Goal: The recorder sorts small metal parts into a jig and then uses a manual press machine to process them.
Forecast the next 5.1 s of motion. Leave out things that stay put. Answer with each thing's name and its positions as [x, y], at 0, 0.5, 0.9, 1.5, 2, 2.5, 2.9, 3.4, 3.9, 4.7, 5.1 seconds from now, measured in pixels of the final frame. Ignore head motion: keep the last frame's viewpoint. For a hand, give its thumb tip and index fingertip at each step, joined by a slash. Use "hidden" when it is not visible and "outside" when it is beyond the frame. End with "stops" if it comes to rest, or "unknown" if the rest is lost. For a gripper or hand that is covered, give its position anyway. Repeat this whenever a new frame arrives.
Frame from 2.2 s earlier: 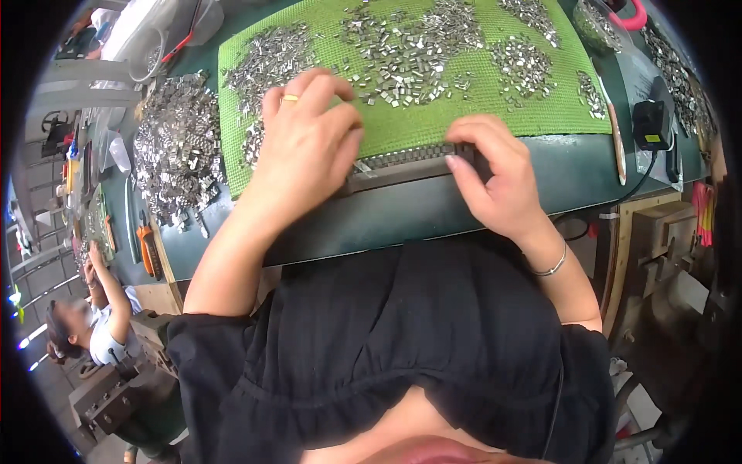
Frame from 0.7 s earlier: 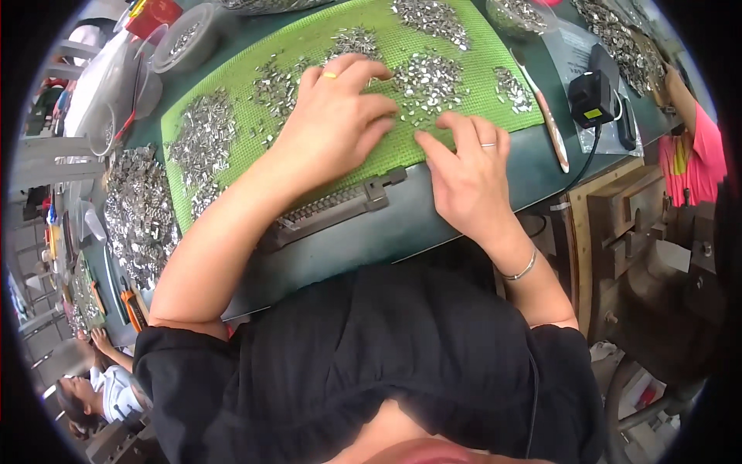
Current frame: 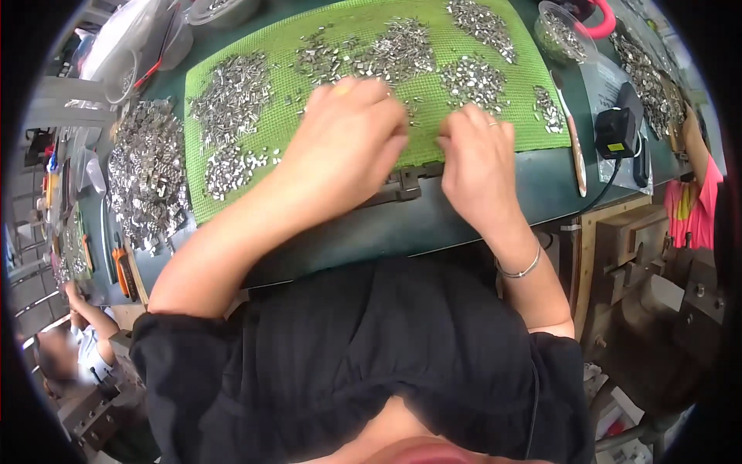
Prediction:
left hand: [395, 141]/[393, 130] [359, 191]/[361, 186] [419, 130]/[442, 96] [430, 187]/[431, 135] [417, 125]/[428, 122] [428, 123]/[431, 120] [401, 137]/[406, 128] [366, 190]/[365, 185] [371, 177]/[366, 128] [361, 160]/[357, 151] [340, 195]/[341, 166]
right hand: [447, 139]/[447, 137] [399, 183]/[393, 181] [453, 142]/[457, 137] [540, 122]/[529, 112] [530, 121]/[527, 117] [517, 126]/[522, 130] [527, 132]/[526, 133] [408, 182]/[405, 180] [406, 171]/[410, 168] [392, 140]/[396, 141] [367, 183]/[369, 181]

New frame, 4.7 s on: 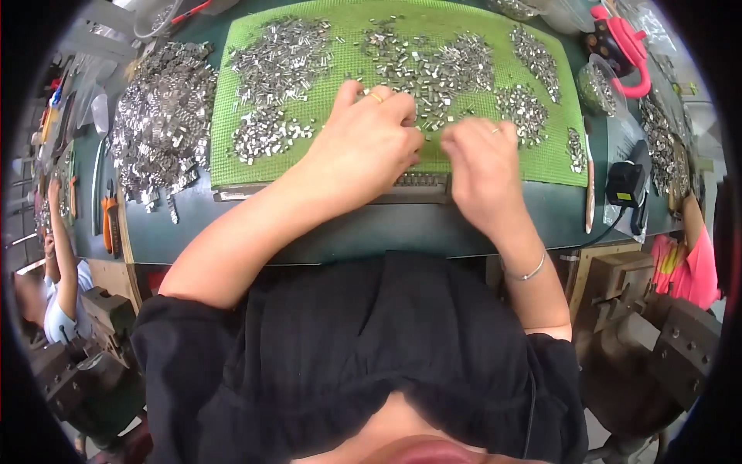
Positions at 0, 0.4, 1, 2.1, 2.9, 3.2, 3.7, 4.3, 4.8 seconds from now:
left hand: [408, 156]/[407, 146] [381, 185]/[392, 157] [376, 123]/[372, 113] [378, 123]/[377, 116] [385, 143]/[389, 126] [386, 125]/[380, 118] [406, 185]/[416, 163] [388, 116]/[388, 107] [376, 187]/[388, 154]
right hand: [444, 145]/[449, 147] [411, 179]/[415, 179] [420, 211]/[412, 175] [435, 130]/[436, 126] [424, 178]/[424, 165] [413, 132]/[412, 127] [428, 170]/[432, 170] [432, 172]/[428, 154] [422, 125]/[429, 127]

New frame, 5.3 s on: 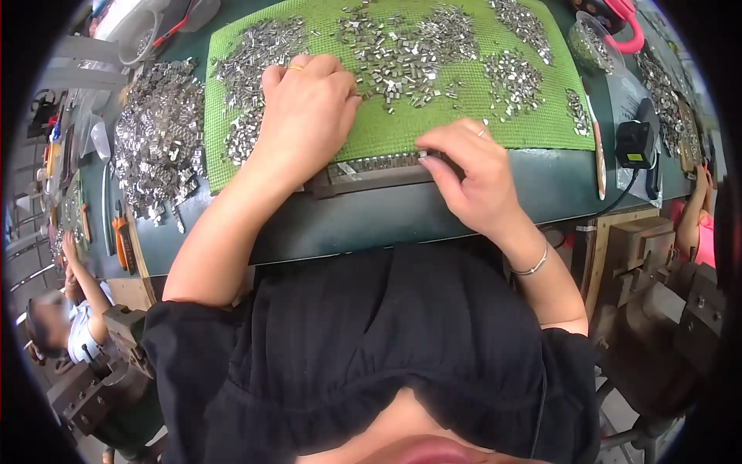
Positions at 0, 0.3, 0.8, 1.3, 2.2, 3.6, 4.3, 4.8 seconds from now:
long metal jig: [377, 172] [377, 172] [377, 172] [377, 172] [374, 175] [420, 179] [397, 177] [407, 177]
left hand: [352, 100]/[346, 92] [356, 161]/[357, 132] [365, 166]/[369, 140] [364, 166]/[364, 158] [254, 202]/[237, 169] [416, 193]/[424, 152] [407, 113]/[409, 103] [401, 169]/[400, 162]
right hand: [428, 160]/[424, 145] [429, 167]/[430, 157] [391, 115]/[399, 111] [433, 146]/[436, 147] [484, 173]/[482, 144] [447, 100]/[465, 107] [446, 154]/[450, 153] [435, 176]/[439, 174]

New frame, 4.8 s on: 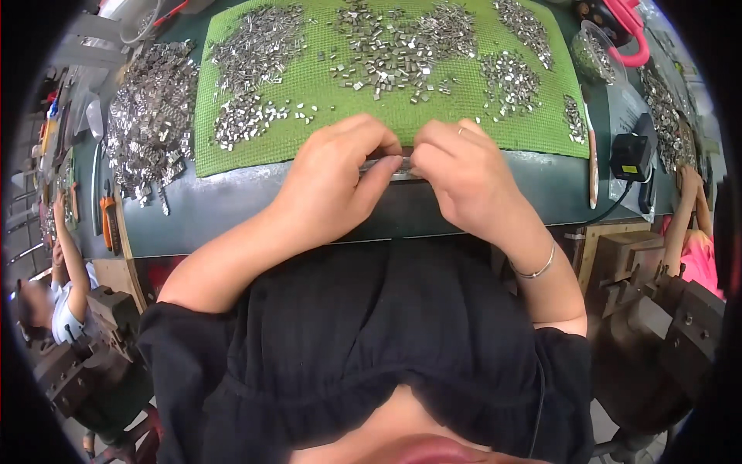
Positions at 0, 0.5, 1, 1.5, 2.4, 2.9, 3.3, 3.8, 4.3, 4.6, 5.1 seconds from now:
long metal jig: [392, 169] [414, 167] [387, 171] [414, 167] stops
left hand: [387, 162]/[386, 154] [396, 171]/[401, 163] [406, 93]/[417, 83] [408, 87]/[414, 82] [386, 170]/[387, 162] [390, 173]/[391, 166] [393, 178]/[397, 175] [387, 178]/[400, 171] [384, 174]/[392, 168] stops
right hand: [422, 172]/[425, 169] [430, 207]/[427, 161] [440, 204]/[427, 162] [549, 76]/[551, 61] [554, 52]/[558, 52] [449, 132]/[455, 133] [461, 126]/[461, 134] [442, 165]/[446, 160] [436, 172]/[435, 169] [427, 168]/[427, 165] [426, 168]/[424, 163]

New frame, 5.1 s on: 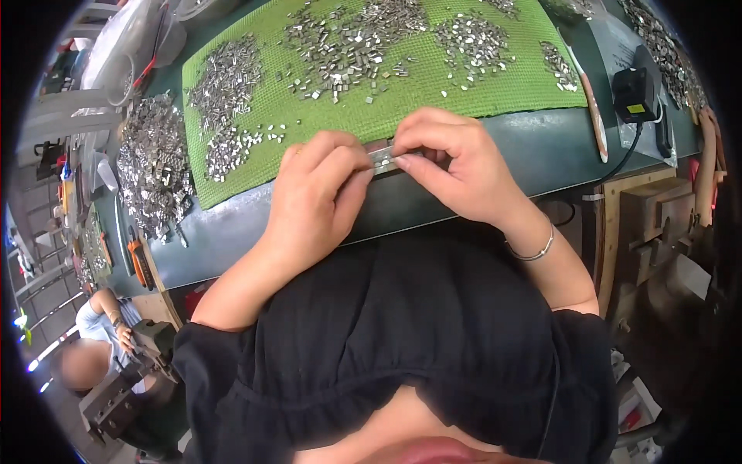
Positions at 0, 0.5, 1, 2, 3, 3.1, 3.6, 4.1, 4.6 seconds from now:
long metal jig: [381, 159] [381, 159] [381, 159] [354, 170] stops
handful of small metal pins: hidden hidden hidden hidden hidden hidden [227, 58] [344, 115] [328, 127]
left hand: [363, 177]/[366, 167] [357, 156]/[360, 154] [360, 154]/[356, 152] [319, 199]/[304, 137] [249, 46]/[252, 26] [245, 64]/[248, 41] [227, 65]/[228, 56] [345, 127]/[346, 115] [284, 120]/[307, 114]
right hand: [401, 158]/[398, 154] [371, 165]/[388, 158] [384, 170]/[388, 156] [436, 195]/[419, 140] [428, 184]/[424, 135] [428, 184]/[425, 135] [427, 185]/[422, 135] [430, 185]/[424, 133] [413, 120]/[407, 104]

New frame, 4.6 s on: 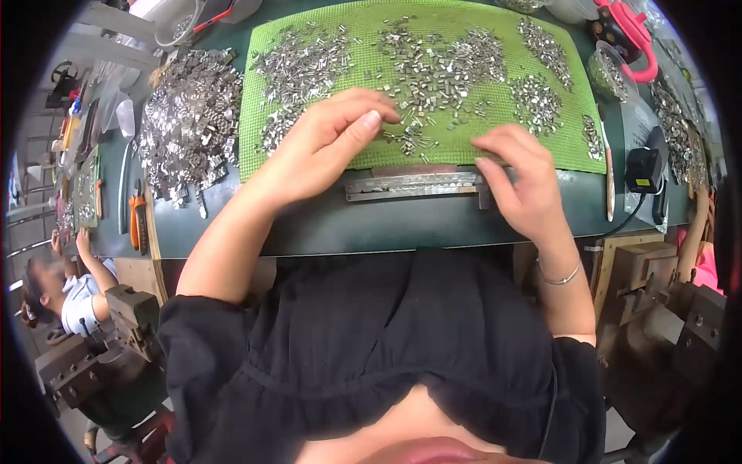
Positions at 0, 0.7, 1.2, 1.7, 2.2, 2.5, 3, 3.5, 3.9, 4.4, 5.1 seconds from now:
left hand: [380, 119]/[394, 120] [374, 120]/[370, 116] [378, 183]/[377, 171] [388, 186]/[390, 179] [397, 198]/[401, 187] [379, 155]/[378, 142] [375, 128]/[375, 126] [401, 186]/[396, 181] [398, 186]/[395, 186] [397, 188]/[398, 175] [384, 139]/[385, 134]
right hand: [483, 155]/[482, 140] [441, 141]/[444, 143] [437, 145]/[438, 144] [435, 145]/[439, 145] [445, 178]/[447, 178] [441, 191]/[447, 185] [433, 159]/[427, 154] [441, 151]/[453, 151] [452, 148]/[454, 153] [442, 163]/[446, 165] [438, 198]/[443, 192]

